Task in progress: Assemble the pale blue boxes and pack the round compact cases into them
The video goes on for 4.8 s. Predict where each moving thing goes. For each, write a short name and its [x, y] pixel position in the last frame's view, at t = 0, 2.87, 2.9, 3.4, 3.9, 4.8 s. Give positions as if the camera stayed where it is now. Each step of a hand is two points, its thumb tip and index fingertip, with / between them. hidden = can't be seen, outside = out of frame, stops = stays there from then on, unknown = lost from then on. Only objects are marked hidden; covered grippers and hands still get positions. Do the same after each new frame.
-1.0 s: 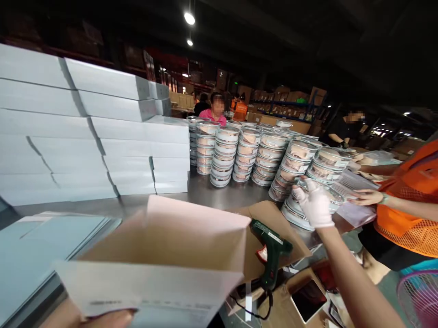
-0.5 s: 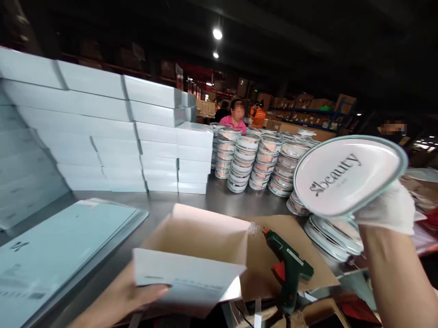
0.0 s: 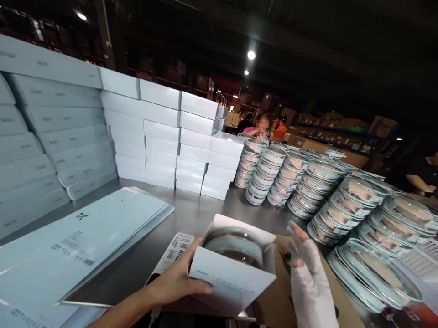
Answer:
pale blue box: [233, 269] [232, 266] [232, 266] [234, 268] [257, 231] [232, 131]
pale blue box: hidden hidden hidden hidden [73, 235] [115, 217]
left hand: [211, 287]/[214, 241] [212, 276]/[227, 248] [213, 277]/[227, 249] [215, 272]/[229, 266] [202, 234]/[204, 206] [102, 190]/[85, 185]
right hand: [291, 251]/[292, 230] [293, 277]/[302, 244] [285, 279]/[298, 237] [251, 286]/[245, 265] [265, 235]/[272, 213] [226, 205]/[229, 197]

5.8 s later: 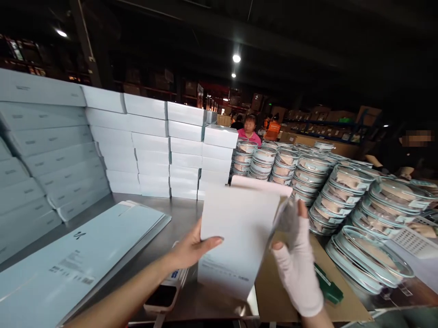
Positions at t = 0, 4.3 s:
right hand: [274, 234]/[303, 199] [331, 235]/[327, 227]

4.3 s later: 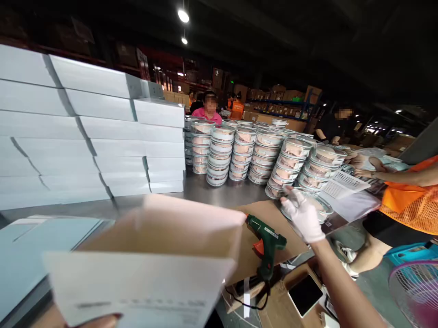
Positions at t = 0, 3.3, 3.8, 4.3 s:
pale blue box: hidden [194, 248] [204, 243] [197, 248]

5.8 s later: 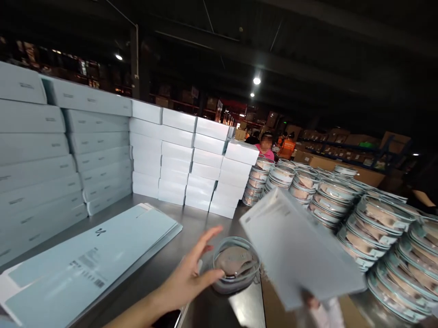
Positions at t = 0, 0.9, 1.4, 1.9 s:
pale blue box: [298, 251] [243, 139] stops
pale blue box: [96, 255] [99, 250] [210, 303] outside
left hand: [219, 266]/[220, 233] [112, 204]/[94, 207] [204, 281]/[198, 272] outside/[258, 280]
right hand: [305, 261]/[312, 237] [252, 234]/[249, 223] [261, 322]/[265, 289] outside/[327, 277]

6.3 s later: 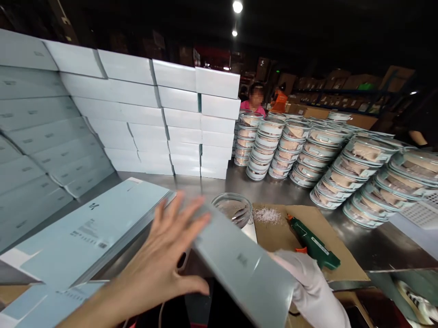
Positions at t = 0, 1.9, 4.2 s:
pale blue box: [236, 264] [229, 237] [231, 235]
left hand: [209, 262]/[206, 217] [204, 223]/[210, 212] [214, 249]/[227, 224]
right hand: [274, 275]/[252, 259] [265, 236]/[290, 214] unknown

